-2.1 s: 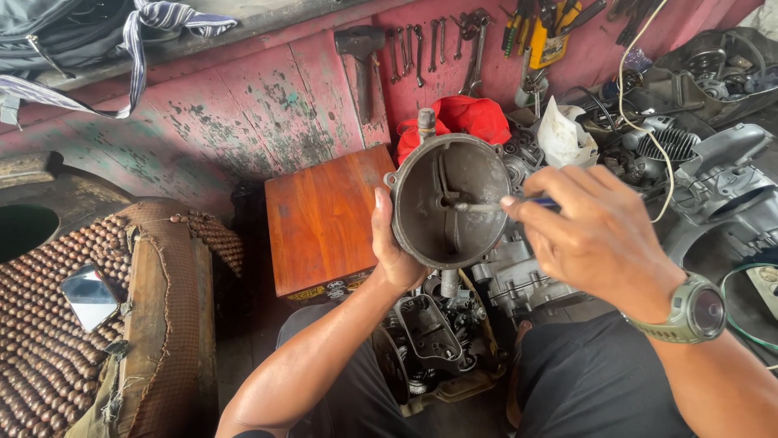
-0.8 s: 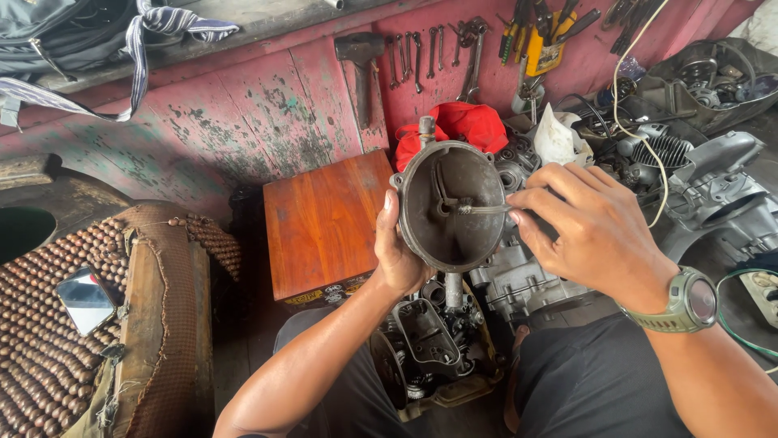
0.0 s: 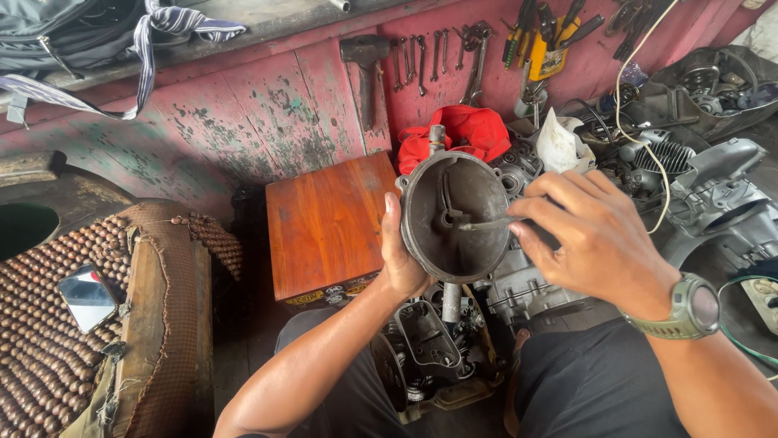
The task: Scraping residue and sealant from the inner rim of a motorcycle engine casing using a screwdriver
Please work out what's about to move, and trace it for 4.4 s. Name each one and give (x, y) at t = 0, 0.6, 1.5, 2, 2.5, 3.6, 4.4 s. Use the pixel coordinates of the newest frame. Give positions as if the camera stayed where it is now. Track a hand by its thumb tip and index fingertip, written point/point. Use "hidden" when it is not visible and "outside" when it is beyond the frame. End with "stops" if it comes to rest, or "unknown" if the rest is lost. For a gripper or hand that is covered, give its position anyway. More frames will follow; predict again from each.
round grey metal engine cover: (456, 217) (455, 216) (455, 219) (454, 219) (457, 220) (462, 225) (468, 232)
blue-handled scraping tool: (511, 221) (511, 224) (510, 224) (519, 216) (518, 221) (528, 210) (558, 193)
left hand: (389, 195)/(458, 165) (386, 195)/(454, 164) (385, 197)/(451, 171) (386, 196)/(450, 163) (389, 201)/(461, 167) (398, 203)/(462, 173) (397, 202)/(467, 184)
right hand: (512, 221)/(516, 213) (515, 223)/(514, 215) (511, 226)/(516, 222) (527, 210)/(531, 213) (519, 215)/(526, 220) (525, 207)/(526, 209) (545, 177)/(560, 212)

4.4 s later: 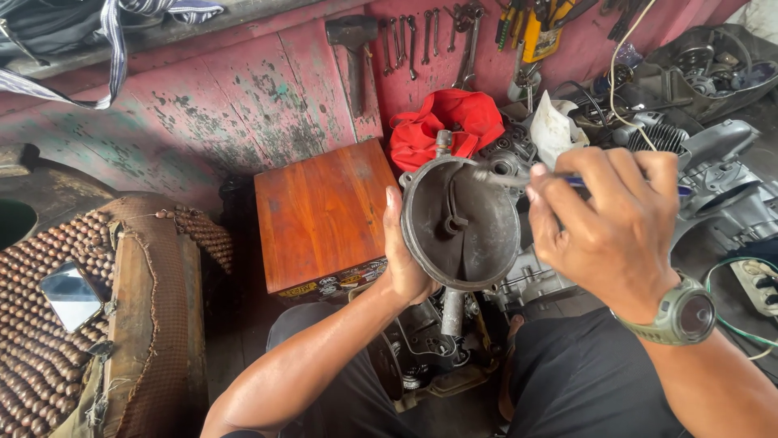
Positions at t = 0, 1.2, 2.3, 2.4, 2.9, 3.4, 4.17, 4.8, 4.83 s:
round grey metal engine cover: (461, 224) (470, 228) (479, 241) (477, 239) (483, 245) (478, 241) (481, 244) stops
blue-handled scraping tool: (553, 183) (534, 191) (528, 188) (559, 168) (525, 196) (516, 198) (531, 182) (528, 184) (525, 188)
left hand: (387, 193)/(459, 173) (405, 194)/(480, 178) (419, 187)/(498, 191) stops
right hand: (540, 166)/(555, 202) (512, 185)/(520, 200) (511, 186)/(525, 196) (543, 158)/(559, 182) (513, 189)/(521, 204) (515, 192)/(525, 205) (525, 185)/(527, 191) (526, 183)/(532, 185) (520, 189)/(526, 189)

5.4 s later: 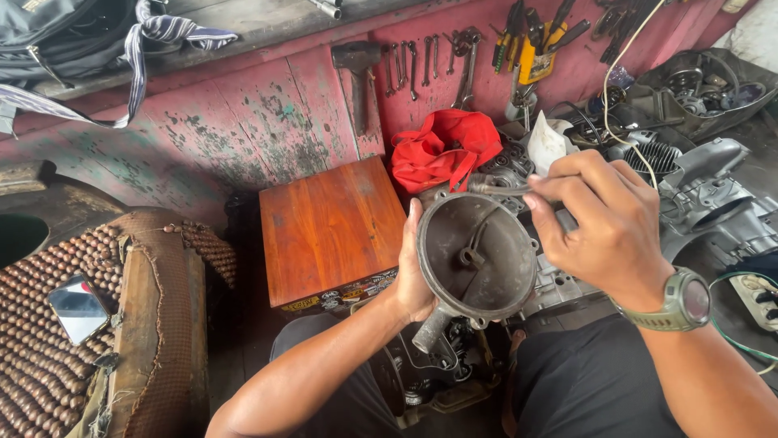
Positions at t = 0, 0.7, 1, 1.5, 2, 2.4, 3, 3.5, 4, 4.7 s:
blue-handled scraping tool: (535, 190) (515, 210) (519, 208) (521, 206) (535, 199) (528, 198) (527, 205) (518, 210) (534, 208) (528, 206)
left hand: (414, 200)/(487, 203) (412, 201)/(487, 206) (409, 198)/(487, 201) (426, 204)/(501, 212) (411, 195)/(486, 203) (419, 203)/(493, 209) (428, 203)/(504, 219) (439, 208)/(509, 220) (423, 202)/(499, 214) (433, 204)/(508, 215)
right hand: (529, 189)/(538, 193) (514, 210)/(519, 207) (520, 207)/(524, 206) (515, 199)/(528, 218) (533, 194)/(544, 204) (512, 202)/(539, 202) (511, 221)/(523, 196) (483, 224)/(512, 204) (490, 213)/(532, 205) (482, 217)/(525, 199)

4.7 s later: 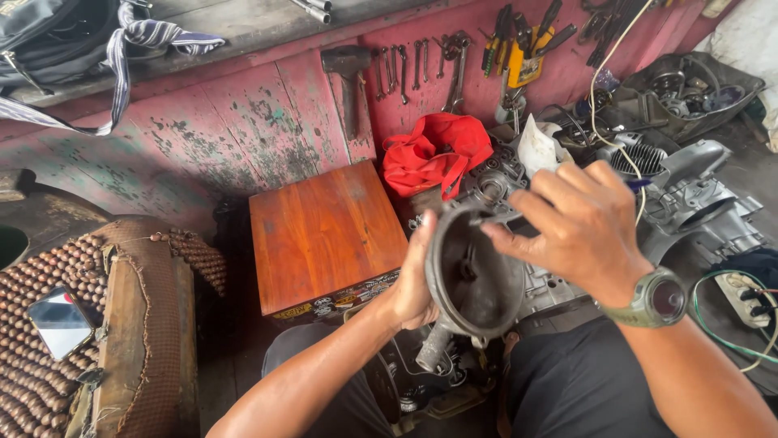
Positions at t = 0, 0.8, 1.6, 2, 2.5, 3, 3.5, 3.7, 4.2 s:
round grey metal engine cover: (475, 270) (475, 267) (467, 261) (465, 258) (466, 261) (463, 260) (460, 253) stops
blue-handled scraping tool: (523, 213) (529, 205) (548, 192) (510, 217) (532, 198) (567, 174) (521, 204) (500, 212) (495, 209)
left hand: (429, 212)/(503, 222) (425, 218)/(497, 220) (406, 206)/(474, 205) (404, 203)/(475, 207) (408, 206)/(474, 205) (400, 211)/(470, 209) (399, 207)/(472, 201) (403, 207)/(475, 200) (400, 208)/(469, 196)
right hand: (478, 225)/(520, 206) (484, 218)/(528, 196) (529, 206)/(543, 172) (481, 224)/(518, 219) (496, 203)/(539, 207) (549, 175)/(564, 169) (520, 206)/(519, 200) (496, 210)/(504, 218) (490, 212)/(501, 214)

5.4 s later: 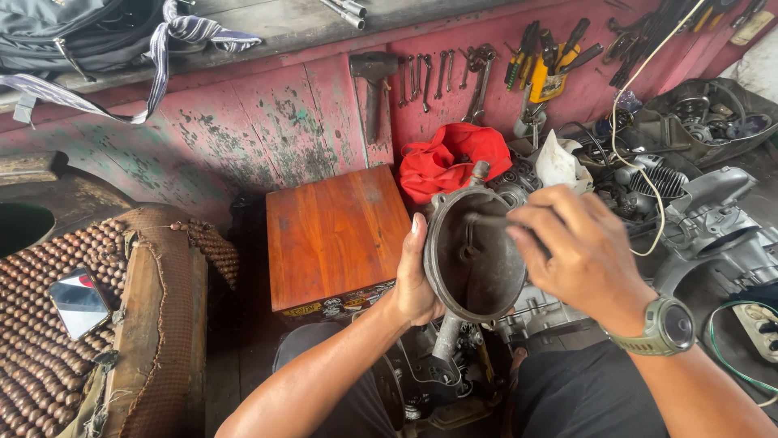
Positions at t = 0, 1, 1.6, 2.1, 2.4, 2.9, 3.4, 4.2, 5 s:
blue-handled scraping tool: (515, 224) (514, 224) (518, 224) (516, 227) (547, 214) (531, 223) (528, 217) (522, 234) (527, 226)
left hand: (416, 218)/(493, 209) (428, 225)/(494, 212) (421, 221)/(485, 201) (415, 219)/(492, 207) (406, 216)/(483, 203) (403, 214)/(481, 203) (424, 221)/(488, 208) (442, 238)/(500, 228) (450, 249)/(476, 192)
right hand: (512, 225)/(516, 218) (513, 230)/(523, 233) (520, 223)/(535, 243) (512, 225)/(519, 235) (548, 218)/(559, 215) (533, 226)/(539, 218) (523, 215)/(541, 230) (517, 236)/(524, 232) (520, 231)/(519, 222)

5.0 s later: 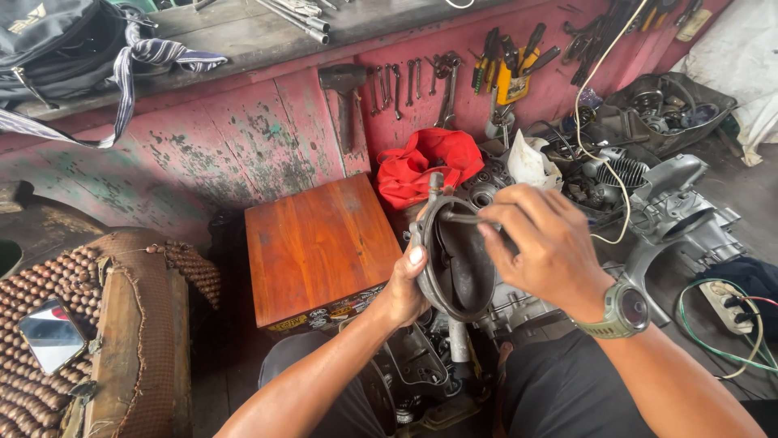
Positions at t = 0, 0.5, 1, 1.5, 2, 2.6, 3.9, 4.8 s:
blue-handled scraping tool: (489, 220) (492, 217) (482, 219) (519, 196) (486, 207) (492, 210) (498, 201) (519, 191)
left hand: (421, 248)/(442, 192) (412, 244)/(457, 221) (402, 228)/(468, 213) (421, 255)/(470, 211) (449, 279)/(446, 186) (448, 285)/(453, 193) (458, 291)/(461, 193) (441, 296)/(463, 199)
right hand: (482, 225)/(481, 217) (484, 219)/(485, 208) (475, 220)/(476, 213) (515, 202)/(514, 182) (496, 211)/(477, 203) (506, 207)/(488, 205) (493, 221)/(481, 227) (536, 191)/(523, 184)

